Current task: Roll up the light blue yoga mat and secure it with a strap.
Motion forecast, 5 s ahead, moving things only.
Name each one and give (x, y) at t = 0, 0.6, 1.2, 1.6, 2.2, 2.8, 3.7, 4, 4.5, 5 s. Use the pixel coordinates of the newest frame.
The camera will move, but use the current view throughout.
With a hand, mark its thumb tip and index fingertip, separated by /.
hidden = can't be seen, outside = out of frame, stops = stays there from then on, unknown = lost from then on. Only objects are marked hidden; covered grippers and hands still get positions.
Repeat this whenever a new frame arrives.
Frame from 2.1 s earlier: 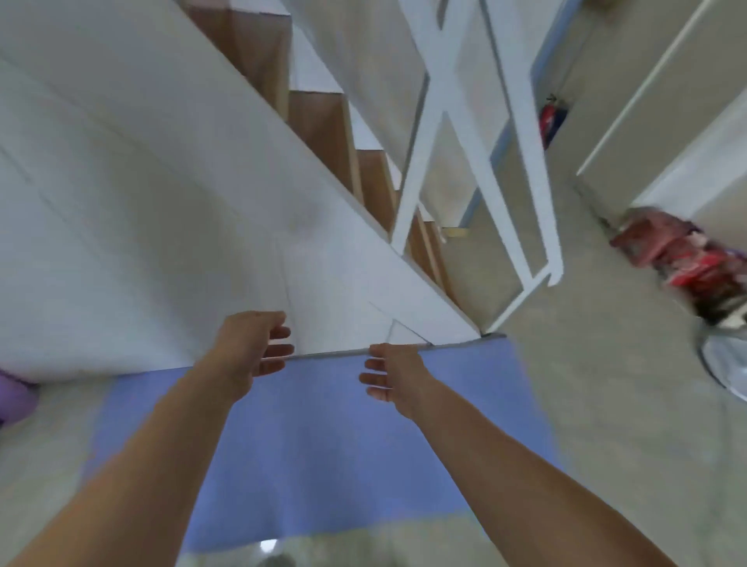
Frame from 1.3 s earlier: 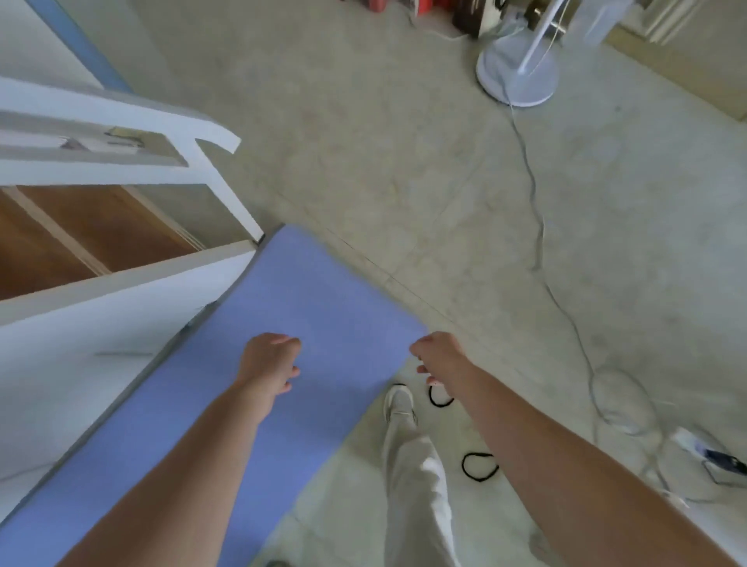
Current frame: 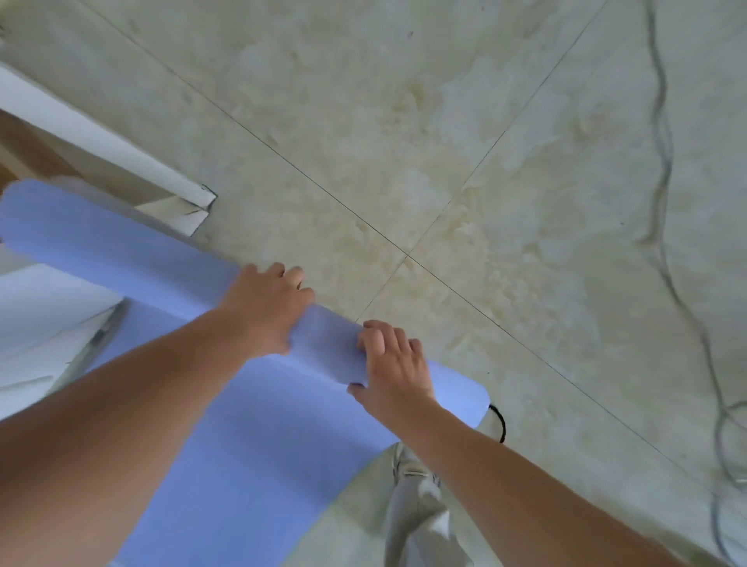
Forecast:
light blue yoga mat: (257, 374) outside hidden hidden hidden hidden hidden hidden hidden hidden
right hand: (356, 402)/(366, 348) outside unknown

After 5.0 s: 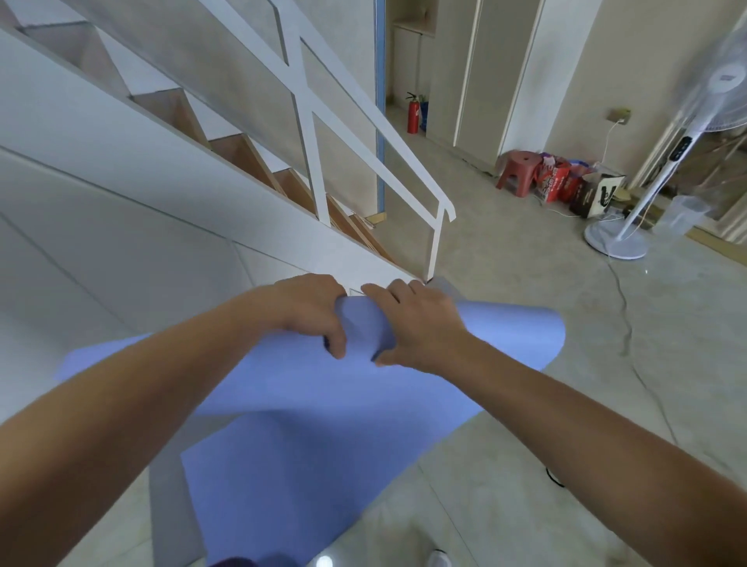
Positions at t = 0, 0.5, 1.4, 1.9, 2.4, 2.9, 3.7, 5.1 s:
light blue yoga mat: (338, 368) (338, 379) (341, 376) (345, 363) (344, 367) (350, 309) (365, 347) (370, 354)
left hand: (340, 356)/(338, 327) (349, 365)/(337, 334) (333, 378)/(327, 324) (338, 372)/(331, 316) (344, 367)/(334, 322) (369, 305)/(350, 279) (371, 372)/(380, 334) (370, 390)/(369, 331)
right hand: (376, 359)/(369, 289) (378, 380)/(363, 296) (381, 361)/(365, 322) (377, 353)/(363, 315) (378, 351)/(355, 303) (378, 249)/(373, 276) (383, 288)/(389, 302) (392, 307)/(396, 325)

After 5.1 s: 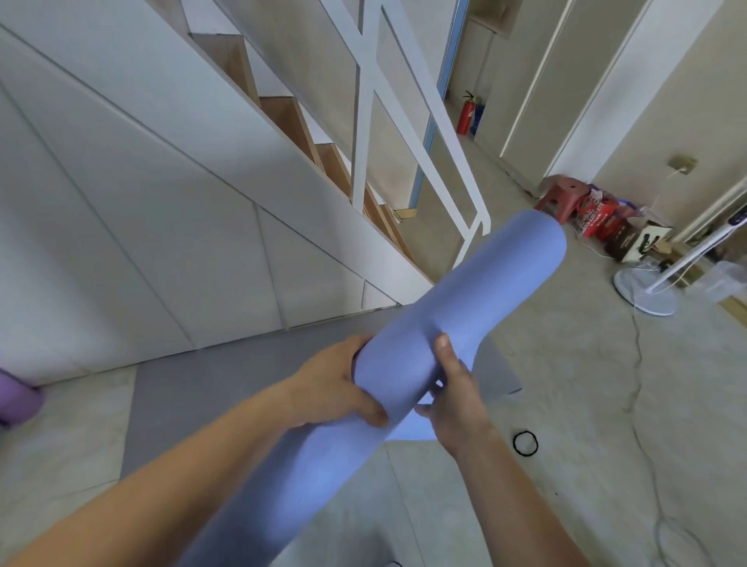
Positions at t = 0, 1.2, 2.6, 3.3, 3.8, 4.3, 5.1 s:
light blue yoga mat: (391, 374) (435, 358) (436, 352) (438, 337) (444, 325) (425, 314) (431, 328)
left hand: (385, 418)/(394, 349) (465, 422)/(406, 342) (465, 418)/(393, 344) (467, 404)/(401, 310) (445, 409)/(429, 308) (431, 412)/(388, 300) (428, 426)/(408, 315)
right hand: (429, 331)/(421, 344) (407, 336)/(461, 336) (404, 328)/(466, 317) (412, 301)/(476, 292) (435, 303)/(467, 274) (420, 311)/(472, 254) (427, 330)/(446, 279)

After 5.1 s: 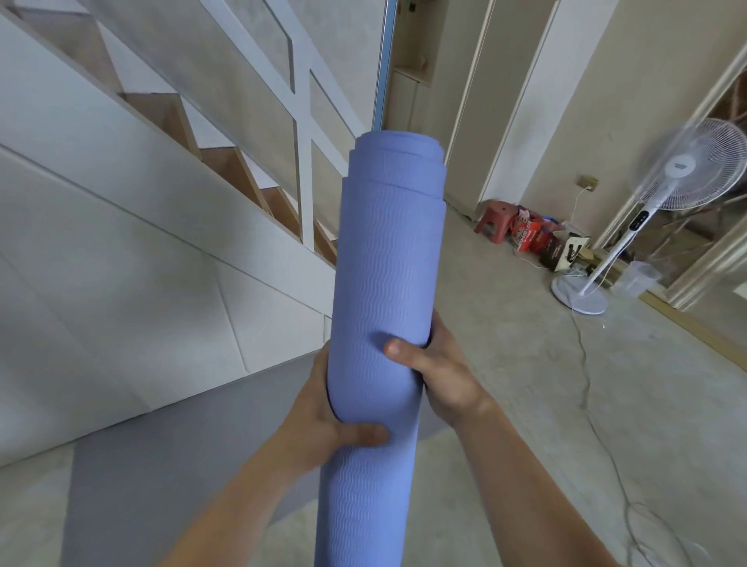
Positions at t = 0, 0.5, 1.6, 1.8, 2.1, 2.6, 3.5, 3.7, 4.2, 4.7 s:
light blue yoga mat: (379, 351) (356, 346) (407, 441) (424, 455) (437, 487) (436, 472) (437, 488) (438, 485) (446, 487) (429, 472)
left hand: (387, 443)/(359, 342) (381, 430)/(336, 342) (390, 430)/(401, 412) (407, 446)/(415, 421) (427, 469)/(431, 446) (423, 458)/(422, 443) (423, 471)/(421, 464) (430, 469)/(425, 452) (431, 451)/(425, 455) (441, 514)/(438, 460)
right hand: (373, 353)/(389, 305) (369, 374)/(400, 305) (394, 402)/(394, 417) (418, 426)/(421, 440) (435, 453)/(436, 467) (451, 453)/(449, 463) (429, 465)/(444, 459) (441, 480)/(439, 454) (456, 472)/(443, 448) (466, 475)/(455, 454)

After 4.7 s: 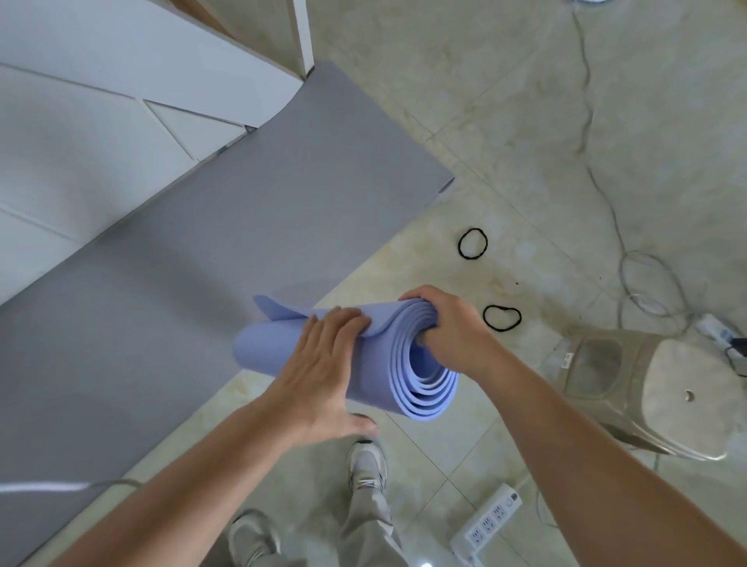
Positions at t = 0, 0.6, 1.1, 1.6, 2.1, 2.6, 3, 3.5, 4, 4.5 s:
light blue yoga mat: (350, 353) (325, 270) (353, 271) (351, 271) (368, 278) (364, 276) (350, 236) (234, 205) (153, 227) (172, 217)
black elastic loop strap: (502, 318) (502, 318) (502, 318) (502, 318) (502, 318) (497, 313) (447, 208) (207, 99) (78, 125) (123, 128)
left hand: (379, 429)/(366, 323) (374, 300)/(385, 263) (430, 287)/(429, 266) (426, 268)/(423, 270) (417, 312)/(424, 268) (413, 301)/(422, 267) (418, 246)/(417, 197) (251, 159)/(228, 132) (102, 119)/(64, 153) (109, 122)/(91, 152)
right hand: (424, 335)/(398, 302) (405, 270)/(421, 253) (443, 274)/(447, 269) (443, 273)/(451, 263) (443, 265)/(443, 262) (480, 312)/(481, 317) (444, 219)/(443, 222) (224, 125)/(223, 121) (97, 154)/(100, 153) (135, 99)/(133, 101)

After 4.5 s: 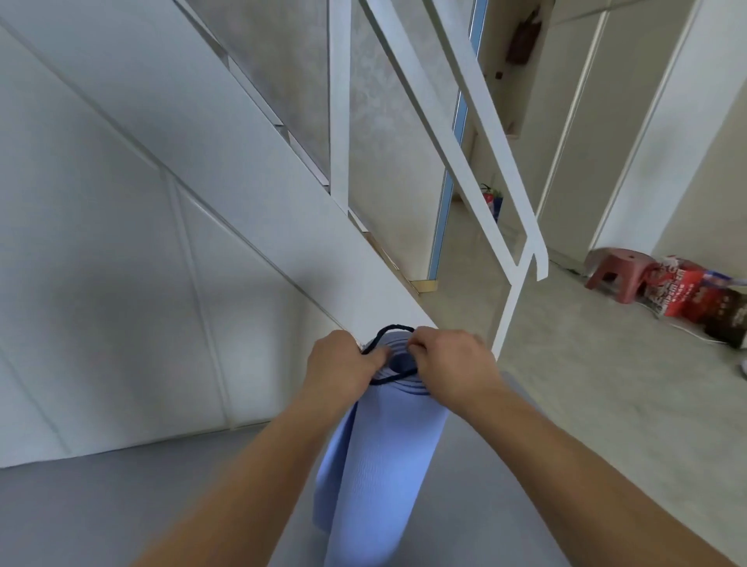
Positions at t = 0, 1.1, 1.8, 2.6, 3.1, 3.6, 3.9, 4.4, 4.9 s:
light blue yoga mat: (379, 450) (356, 466) (368, 448) (343, 455) (371, 460) (370, 462) (368, 460) (377, 460) (375, 462)
black elastic loop strap: (393, 354) (379, 392) (358, 430) (340, 483) (340, 483) (375, 479) (377, 498) (374, 514) (374, 514)
left hand: (386, 346)/(359, 360) (336, 357)/(315, 381) (357, 344)/(338, 356) (324, 342)/(310, 361) (381, 331)/(366, 358) (332, 433)/(339, 436) (321, 473)/(331, 481) (336, 444)/(339, 455) (334, 441)/(333, 457)
right hand: (421, 338)/(413, 339) (445, 409)/(419, 405) (328, 483)/(293, 472) (446, 565)/outside (347, 360)/(371, 314) (352, 369)/(367, 321) (357, 368)/(365, 323) (355, 366)/(377, 319) (355, 377)/(371, 327)

